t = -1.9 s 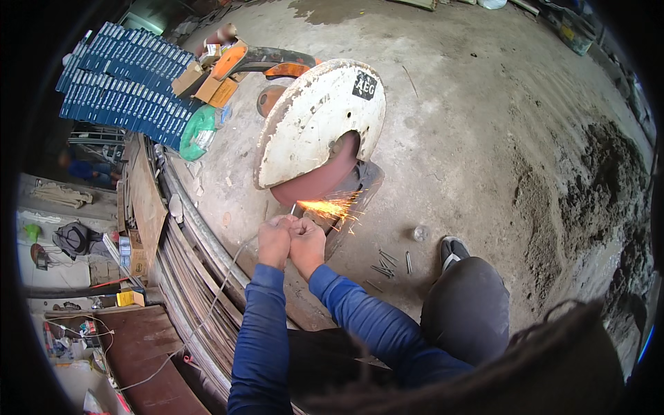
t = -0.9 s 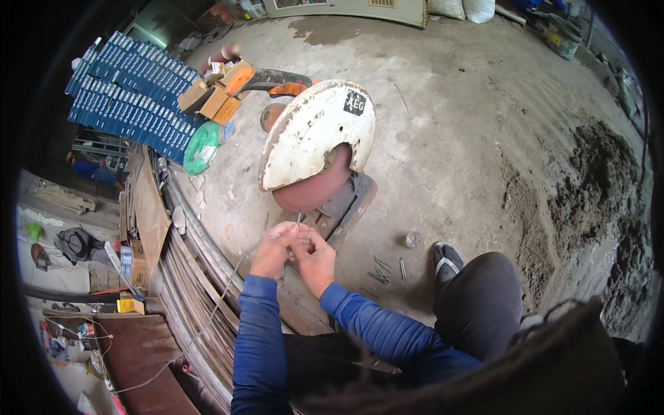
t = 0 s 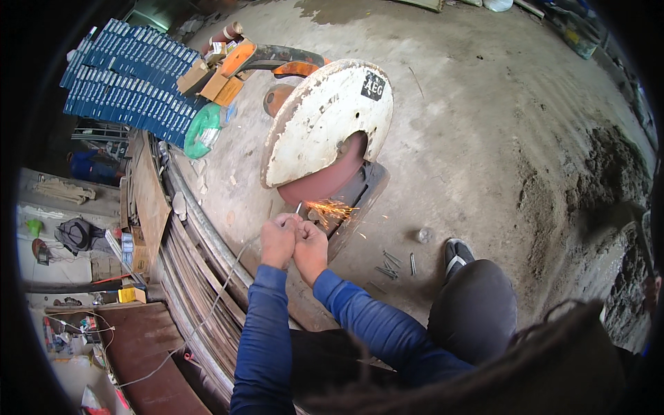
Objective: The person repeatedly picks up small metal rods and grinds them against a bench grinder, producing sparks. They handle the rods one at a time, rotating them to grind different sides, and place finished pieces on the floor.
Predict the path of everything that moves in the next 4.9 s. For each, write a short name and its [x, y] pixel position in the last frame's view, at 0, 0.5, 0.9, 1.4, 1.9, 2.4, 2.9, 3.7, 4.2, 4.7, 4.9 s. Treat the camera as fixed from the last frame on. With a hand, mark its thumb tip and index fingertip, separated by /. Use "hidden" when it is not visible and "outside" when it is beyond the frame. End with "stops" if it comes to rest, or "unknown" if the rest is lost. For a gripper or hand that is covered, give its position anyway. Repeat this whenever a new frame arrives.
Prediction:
small metal rod: [298, 210] [297, 209] [295, 211] [306, 218] [305, 211] [297, 209] [297, 208] [342, 231] [423, 244] [420, 237] [434, 231]
left hand: [292, 219]/[296, 219] [292, 218]/[296, 218] [291, 219]/[296, 219] [303, 224]/[309, 225] [302, 220]/[306, 219] [293, 217]/[296, 217] [291, 216]/[293, 216] [314, 236]/[321, 237] [331, 252]/[333, 248] [325, 252]/[327, 248] [326, 253]/[327, 246]
right hand: [294, 227]/[292, 235] [294, 226]/[291, 235] [292, 228]/[289, 234] [298, 232]/[298, 229] [301, 229]/[299, 235] [291, 225]/[290, 234] [290, 222]/[286, 229] [346, 234]/[349, 231] [441, 231]/[441, 231] [435, 228]/[436, 226] [452, 227]/[452, 226]

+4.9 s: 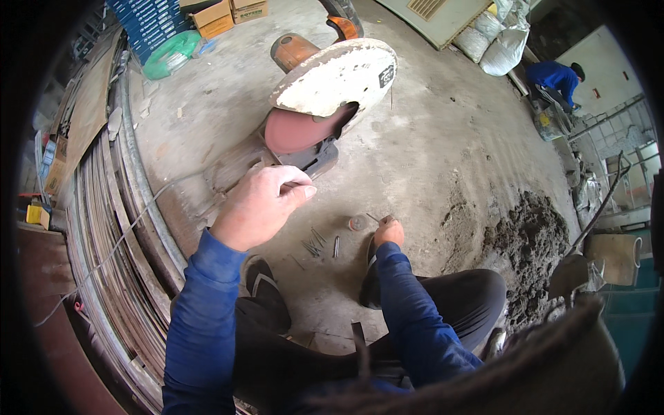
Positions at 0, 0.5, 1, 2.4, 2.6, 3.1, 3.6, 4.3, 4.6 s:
small metal rod: [373, 218] [345, 248] hidden hidden hidden [348, 245] stops
small metal rod: hidden hidden hidden [282, 200] [286, 196] [279, 165] [274, 160] [267, 157] [267, 157]
left hand: [309, 190]/[305, 186] [311, 190]/[305, 187] [309, 207]/[299, 206] [270, 208]/[271, 198] [277, 200]/[276, 198] [268, 183]/[268, 190] [259, 175]/[258, 182] [252, 168]/[248, 175] [252, 168]/[248, 176]
right hand: [382, 223]/[382, 223] [349, 252]/[351, 254] [329, 239]/[327, 239] [295, 204]/[296, 202] [298, 190]/[297, 190] [273, 170]/[267, 176] [268, 166]/[260, 168] [260, 165]/[252, 167] [261, 164]/[251, 166]

